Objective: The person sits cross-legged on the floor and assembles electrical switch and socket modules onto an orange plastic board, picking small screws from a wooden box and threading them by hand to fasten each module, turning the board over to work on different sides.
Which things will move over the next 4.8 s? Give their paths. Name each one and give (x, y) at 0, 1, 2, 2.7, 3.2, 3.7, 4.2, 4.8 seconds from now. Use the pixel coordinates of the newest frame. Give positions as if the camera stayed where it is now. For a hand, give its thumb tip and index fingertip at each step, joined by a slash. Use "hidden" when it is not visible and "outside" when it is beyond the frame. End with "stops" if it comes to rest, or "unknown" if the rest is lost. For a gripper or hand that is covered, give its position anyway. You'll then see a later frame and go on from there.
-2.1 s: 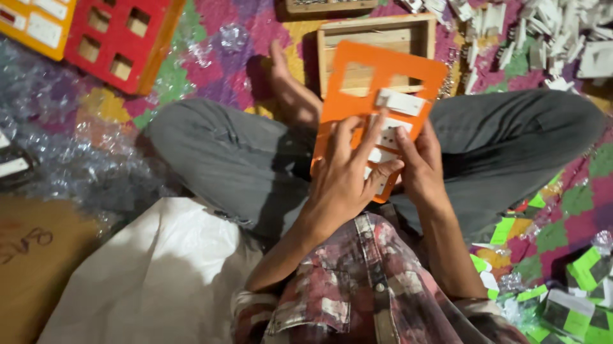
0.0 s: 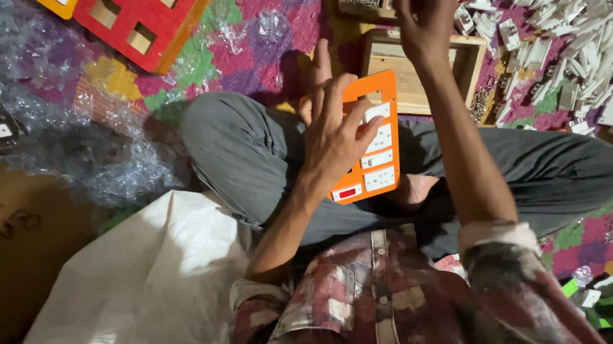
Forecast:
orange plastic switchboard panel: (352, 137) (362, 147) (360, 150) (370, 147) (376, 150) (391, 160) (357, 161) (330, 110)
white rocker switch: (376, 113) (384, 123) (379, 127) (384, 118) (390, 125) (401, 129) (429, 142) (389, 151)
left hand: (380, 119)/(368, 104) (386, 129)/(374, 115) (384, 131)/(374, 117) (406, 182)/(392, 125) (421, 188)/(406, 130) (411, 201)/(403, 134) (345, 170)/(383, 125) (300, 176)/(373, 115)
right hand: (400, 1)/outside (399, 124)/(399, 119) (394, 127)/(393, 123) (408, 120)/(418, 107) (412, 132)/(425, 121) (422, 134)/(424, 118) (452, 114)/(444, 116) (398, 137)/(401, 139)

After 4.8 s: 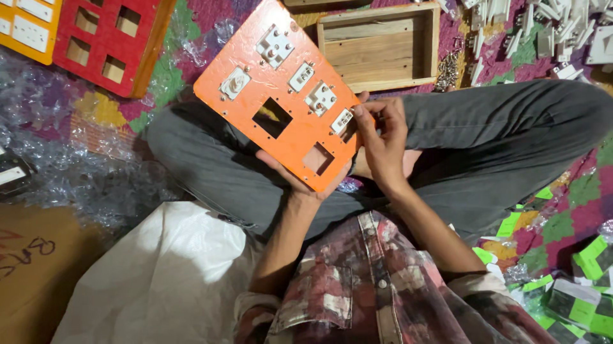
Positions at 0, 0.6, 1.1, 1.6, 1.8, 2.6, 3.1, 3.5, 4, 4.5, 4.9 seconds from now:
orange plastic switchboard panel: (283, 94) (270, 96) (276, 94) (276, 92) (274, 93) (266, 94) (265, 94) (265, 94) (262, 95) stops
white rocker switch: (342, 121) (322, 116) (317, 110) (316, 107) (315, 109) (313, 110) stops
left hand: (256, 158)/(323, 90) (296, 159)/(308, 112) (295, 136)/(315, 100) (292, 133)/(313, 98) (289, 135)/(311, 99) (276, 137)/(302, 105) (273, 136)/(302, 106) (273, 136)/(302, 106) (267, 138)/(302, 106) (255, 139)/(303, 101) (256, 141)/(304, 105)
right hand: (359, 109)/(364, 111) (352, 87)/(358, 85) unknown

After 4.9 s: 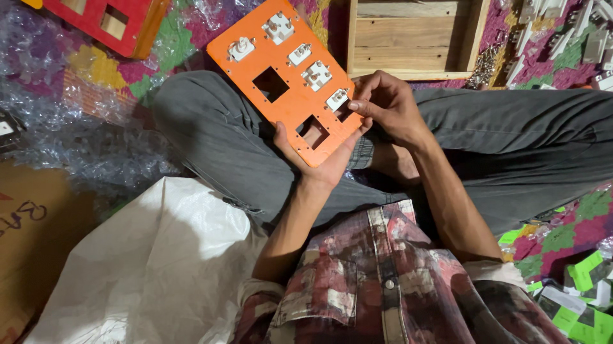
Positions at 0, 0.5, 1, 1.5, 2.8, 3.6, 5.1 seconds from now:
orange plastic switchboard panel: (284, 77) (285, 78) (286, 78) (286, 77) (403, 50) (318, 101) (278, 117)
white rocker switch: (336, 98) (337, 100) (337, 99) (337, 100) (370, 111) (373, 110) (327, 115)
left hand: (274, 125)/(329, 90) (276, 125)/(335, 88) (274, 124)/(326, 88) (275, 124)/(333, 88) (327, 108)/(339, 96) (379, 134)/(371, 112) (327, 137)/(324, 127)
right hand: (352, 103)/(354, 92) (350, 105)/(353, 87) (348, 102)/(361, 91) (349, 106)/(350, 86) (444, 87)/(424, 61) (406, 103)/(398, 63) outside

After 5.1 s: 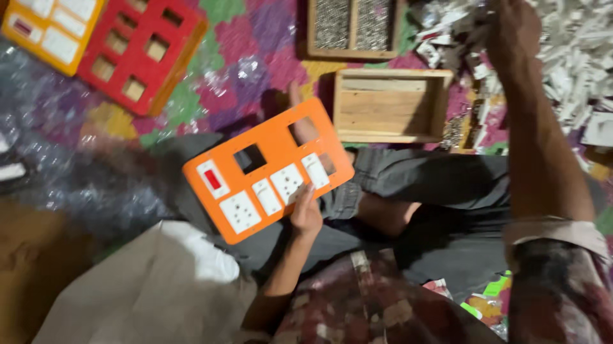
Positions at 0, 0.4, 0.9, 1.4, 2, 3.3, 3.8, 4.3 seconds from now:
white rocker switch: (315, 170) (314, 162) (307, 168) (311, 171) (313, 174) (315, 178) stops
white rocker switch: hidden hidden (465, 56) (326, 178) (322, 179) (331, 173) stops
left hand: (315, 189)/(312, 180) (306, 180)/(297, 158) (295, 189)/(296, 159) (298, 191)/(294, 160) (295, 193)/(296, 162) (331, 189)/(320, 171) (338, 191)/(331, 179) (334, 190)/(328, 176)
right hand: (499, 9)/outside (470, 40)/(464, 30) (464, 50)/(471, 46) (335, 181)/(321, 160) (328, 198)/(318, 160) unknown

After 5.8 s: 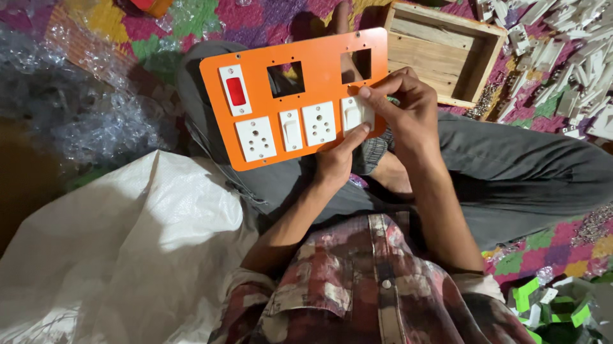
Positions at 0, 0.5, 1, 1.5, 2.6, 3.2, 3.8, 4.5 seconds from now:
right hand: (364, 94)/(372, 97) (368, 93)/(389, 88) (375, 98)/(377, 81) (370, 95)/(374, 79) (367, 92)/(395, 74) (369, 96)/(394, 85) (370, 92)/(392, 86) (382, 92)/(383, 66)

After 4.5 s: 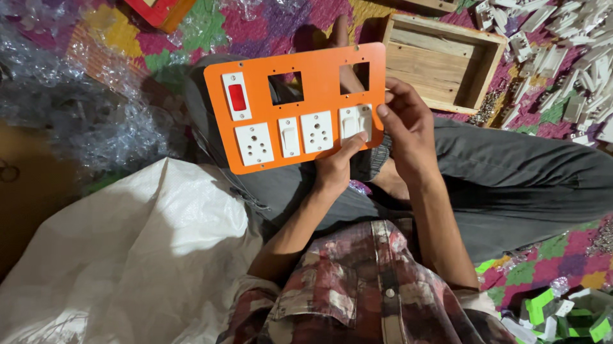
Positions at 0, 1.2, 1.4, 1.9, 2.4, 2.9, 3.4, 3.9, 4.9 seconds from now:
orange plastic switchboard panel: (297, 107) (303, 108) (305, 106) (306, 105) (303, 104) (300, 104) (294, 107) (300, 107) (308, 112)
left hand: (362, 137)/(356, 124) (362, 135)/(356, 123) (363, 136)/(357, 122) (365, 134)/(359, 119) (359, 131)/(350, 116) (357, 133)/(348, 117) (356, 134)/(347, 115) (360, 130)/(354, 116) (368, 132)/(365, 124)
right hand: (378, 108)/(379, 83) (368, 112)/(367, 100) (369, 113)/(368, 101) (371, 113)/(390, 93) (366, 109)/(369, 103) (365, 109)/(373, 104) (368, 123)/(369, 103) outside outside

